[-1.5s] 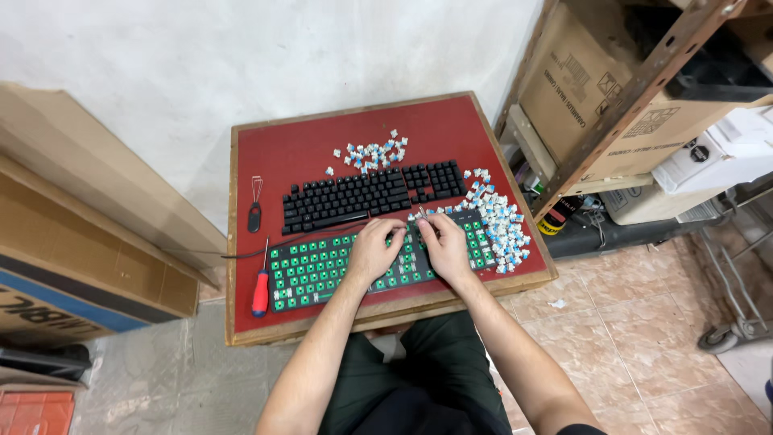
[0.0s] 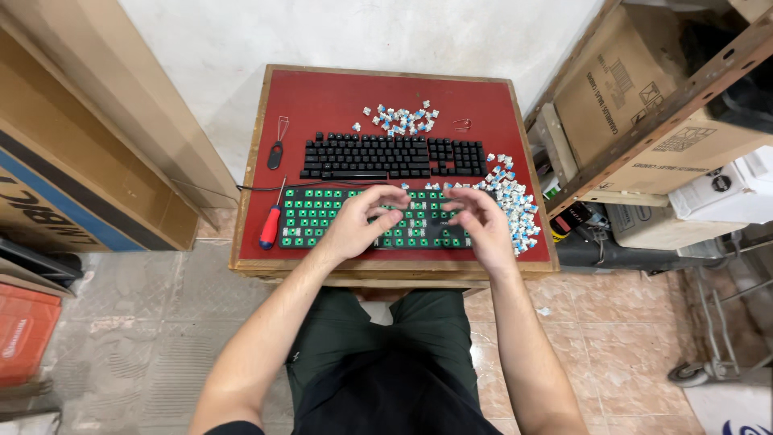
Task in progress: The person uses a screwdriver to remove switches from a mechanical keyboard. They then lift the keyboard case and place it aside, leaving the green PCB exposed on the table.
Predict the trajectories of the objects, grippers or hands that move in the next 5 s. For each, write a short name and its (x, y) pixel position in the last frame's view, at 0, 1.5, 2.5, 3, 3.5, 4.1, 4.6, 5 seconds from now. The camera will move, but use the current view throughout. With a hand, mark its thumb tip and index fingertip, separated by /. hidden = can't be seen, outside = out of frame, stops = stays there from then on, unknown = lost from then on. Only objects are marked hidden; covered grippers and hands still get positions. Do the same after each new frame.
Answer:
red and blue screwdriver: (273, 220) (280, 192) (510, 162) (524, 157) (522, 157) (522, 157) (520, 156) (519, 173)
left hand: (400, 214)/(405, 195) (287, 199)/(282, 186) (490, 187)/(496, 186) (502, 186)/(505, 186) (500, 188)/(501, 185) (503, 190)/(497, 185) (502, 188)/(501, 186) (504, 191)/(506, 188)
right hand: (458, 211)/(452, 189) (365, 220)/(361, 214) (505, 155)/(519, 145) (515, 153)/(529, 146) (515, 161)/(521, 135) (510, 152)/(514, 132) (508, 156)/(508, 133) (508, 163)/(526, 173)

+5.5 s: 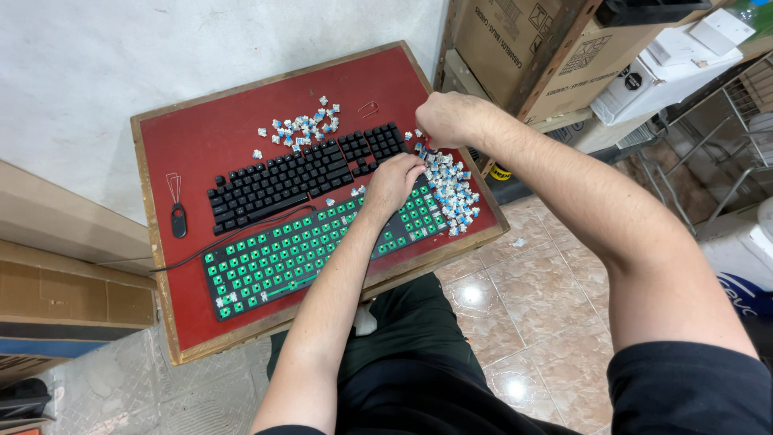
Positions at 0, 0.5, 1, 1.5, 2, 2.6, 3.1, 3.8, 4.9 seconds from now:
red and blue screwdriver: (425, 144) (426, 147) (427, 151) (429, 155) (441, 166) (404, 170) (403, 172) (402, 151) (384, 146)
left hand: (425, 167)/(426, 165) (424, 166)/(424, 163) (425, 169)/(424, 166) (420, 176)/(415, 173) (394, 152)/(392, 150) (356, 115)/(356, 114) (359, 106)/(364, 101) (368, 182)/(368, 174) (380, 186)/(384, 181)
right hand: (434, 143)/(434, 137) (406, 153)/(424, 127) (429, 153)/(426, 147) (444, 152)/(434, 159) (441, 174)/(445, 162) (404, 178)/(398, 176) (404, 179)/(397, 177) (407, 140)/(424, 113) (363, 122)/(358, 141)

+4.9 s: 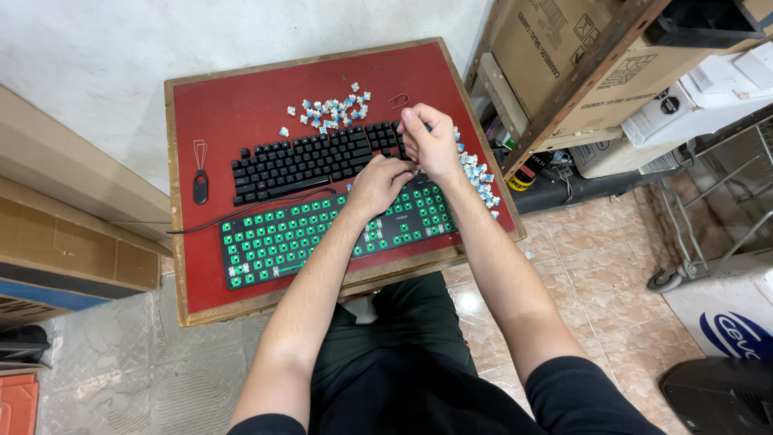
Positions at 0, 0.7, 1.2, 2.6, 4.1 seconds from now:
red and blue screwdriver: (424, 135) (424, 151) (424, 162) hidden (474, 153)
right hand: (407, 109)/(399, 127) (412, 151)/(433, 163) (428, 173)/(422, 157) (427, 169)/(424, 172) (479, 161)/(473, 152)

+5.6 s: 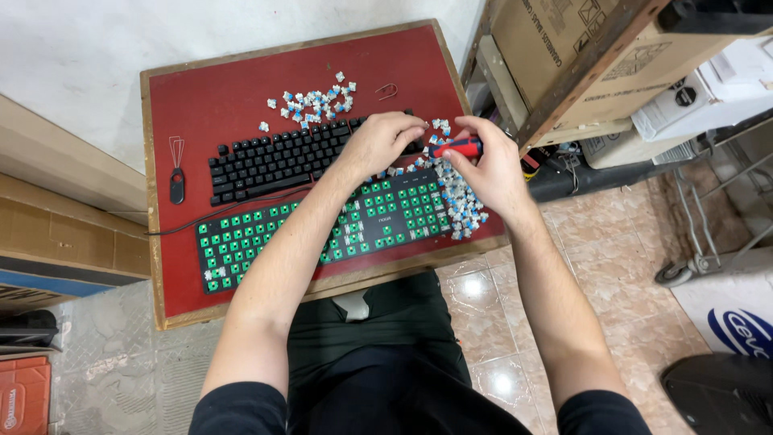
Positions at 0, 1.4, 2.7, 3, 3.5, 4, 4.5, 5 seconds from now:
red and blue screwdriver: (446, 150) (460, 199) (457, 219) stops
left hand: (420, 128)/(427, 124) (447, 221)/(450, 217) (451, 227)/(450, 217) stops
right hand: (446, 154)/(457, 120) (437, 198)/(478, 197) (468, 219)/(458, 225) (433, 216)/(464, 189) (464, 224)/(455, 230) (446, 213)/(466, 208) (426, 211)/(473, 205) (458, 218)/(451, 220)

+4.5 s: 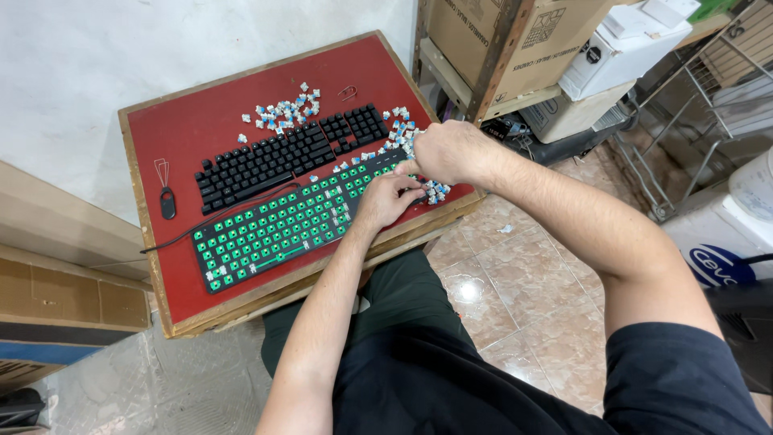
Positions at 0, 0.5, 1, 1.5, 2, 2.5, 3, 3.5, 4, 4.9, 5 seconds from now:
red and blue screwdriver: (422, 176) (421, 176) hidden hidden hidden hidden (427, 171) (438, 161) (451, 146) (459, 136) (458, 134)
left hand: (424, 192)/(422, 186) (423, 193)/(420, 186) (422, 196)/(420, 187) (422, 194)/(420, 187) (419, 195)/(419, 188) (420, 203)/(414, 198) stops
right hand: (393, 170)/(433, 161) (423, 175)/(417, 180) (421, 179)/(418, 175) (406, 171)/(429, 165) (401, 174)/(430, 162) (434, 173)/(427, 166) (436, 175)/(430, 172) (446, 165)/(437, 160) (448, 147)/(450, 137) (471, 141)/(467, 138) (469, 141)/(467, 137)

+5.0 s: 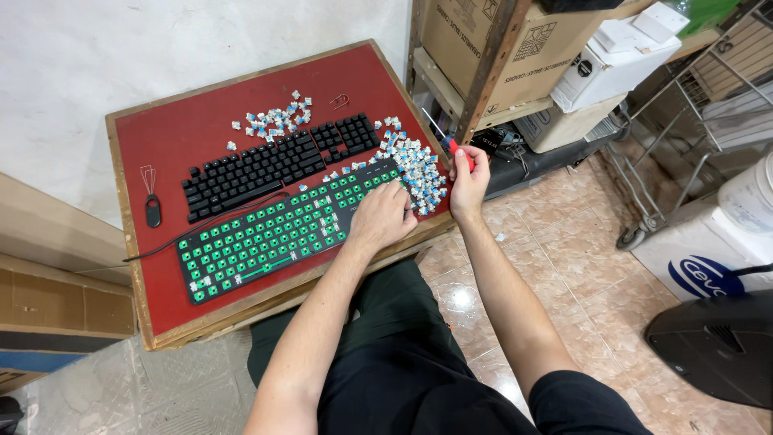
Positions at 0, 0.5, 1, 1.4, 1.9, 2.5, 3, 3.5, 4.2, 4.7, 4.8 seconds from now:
red and blue screwdriver: (451, 144) (442, 150) (434, 153) (436, 156) (436, 156) (431, 161) (372, 170) (312, 150) (308, 153) (308, 154) (313, 165)
left hand: (412, 214)/(402, 209) (412, 210)/(402, 207) (405, 201)/(397, 199) (375, 158)/(370, 156) (334, 98)/(331, 99) (340, 111)/(339, 109) (291, 184)/(296, 178) (318, 178)/(323, 171) stops
right hand: (461, 150)/(459, 147) (451, 151)/(449, 150) (443, 154)/(442, 152) (446, 158)/(444, 156) (444, 158)/(443, 153) (441, 161)/(440, 156) (378, 174)/(390, 153) (301, 152)/(313, 136) (297, 157)/(312, 140) (288, 161)/(315, 142) (289, 161)/(326, 147)

